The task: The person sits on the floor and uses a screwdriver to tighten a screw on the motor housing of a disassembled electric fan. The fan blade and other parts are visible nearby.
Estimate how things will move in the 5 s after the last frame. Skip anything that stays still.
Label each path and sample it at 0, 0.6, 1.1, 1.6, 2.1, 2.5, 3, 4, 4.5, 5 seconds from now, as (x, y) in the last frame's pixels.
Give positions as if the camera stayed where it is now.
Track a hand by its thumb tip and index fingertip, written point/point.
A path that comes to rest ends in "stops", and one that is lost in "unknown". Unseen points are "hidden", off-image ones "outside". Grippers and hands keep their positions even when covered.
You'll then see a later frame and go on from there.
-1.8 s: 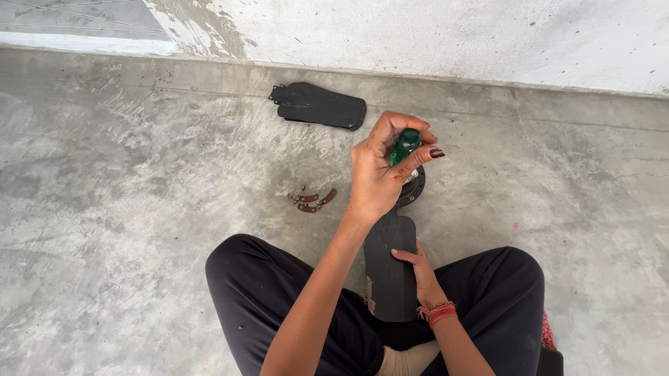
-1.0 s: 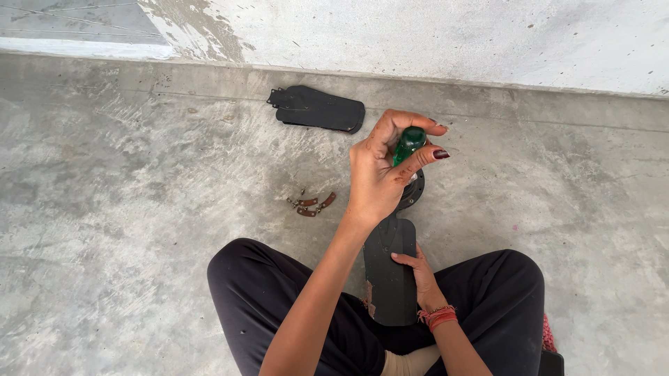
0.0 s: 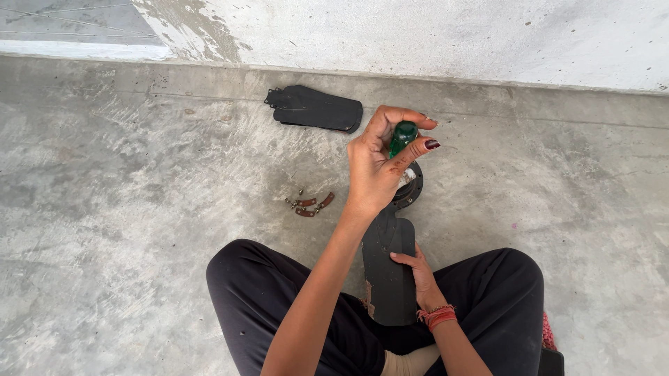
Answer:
green-handled screwdriver with yellow shaft: (399, 144) (410, 136) (420, 132) (419, 130) (420, 126) (413, 137) (414, 138) (409, 147) (410, 138) (407, 148)
left hand: (431, 141)/(423, 121) (431, 131)/(436, 116) (437, 128)/(452, 119) (434, 127)/(448, 117) (413, 123)/(443, 99) (440, 134)/(438, 116) (438, 138)/(442, 125) (430, 129)/(437, 119) (432, 140)/(435, 123) (440, 149)/(436, 137)

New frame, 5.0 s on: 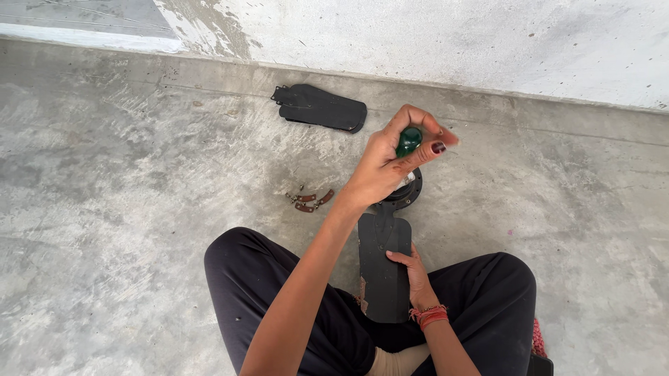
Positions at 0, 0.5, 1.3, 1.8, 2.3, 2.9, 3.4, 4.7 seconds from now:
green-handled screwdriver with yellow shaft: (406, 147) (415, 142) (410, 140) (412, 140) (413, 135) (413, 146) (414, 148) (427, 143)
left hand: (438, 149)/(435, 137) (445, 140)/(442, 117) (444, 141)/(442, 119) (445, 136)/(443, 118) (446, 126)/(441, 109) (441, 116)/(451, 108) (441, 114)/(450, 110) (461, 143)/(474, 116)

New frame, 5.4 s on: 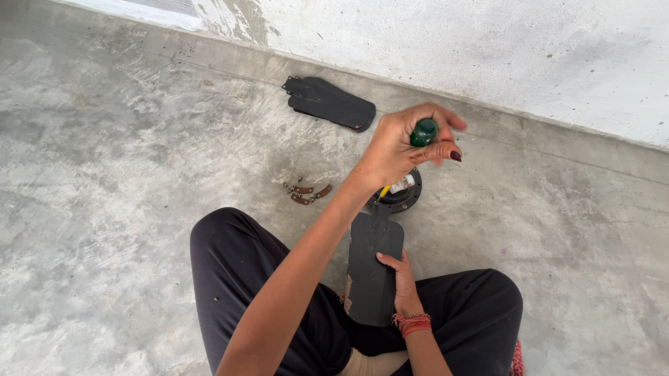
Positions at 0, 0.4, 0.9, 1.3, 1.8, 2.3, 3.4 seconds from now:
green-handled screwdriver with yellow shaft: (416, 145) (417, 150) (413, 154) (410, 143) (414, 147) (409, 153) (403, 148)
left hand: (452, 150)/(448, 141) (448, 135)/(461, 124) (443, 135)/(454, 127) (450, 146)/(451, 114) (453, 153)/(444, 122) (437, 131)/(453, 114) (431, 127)/(436, 115)

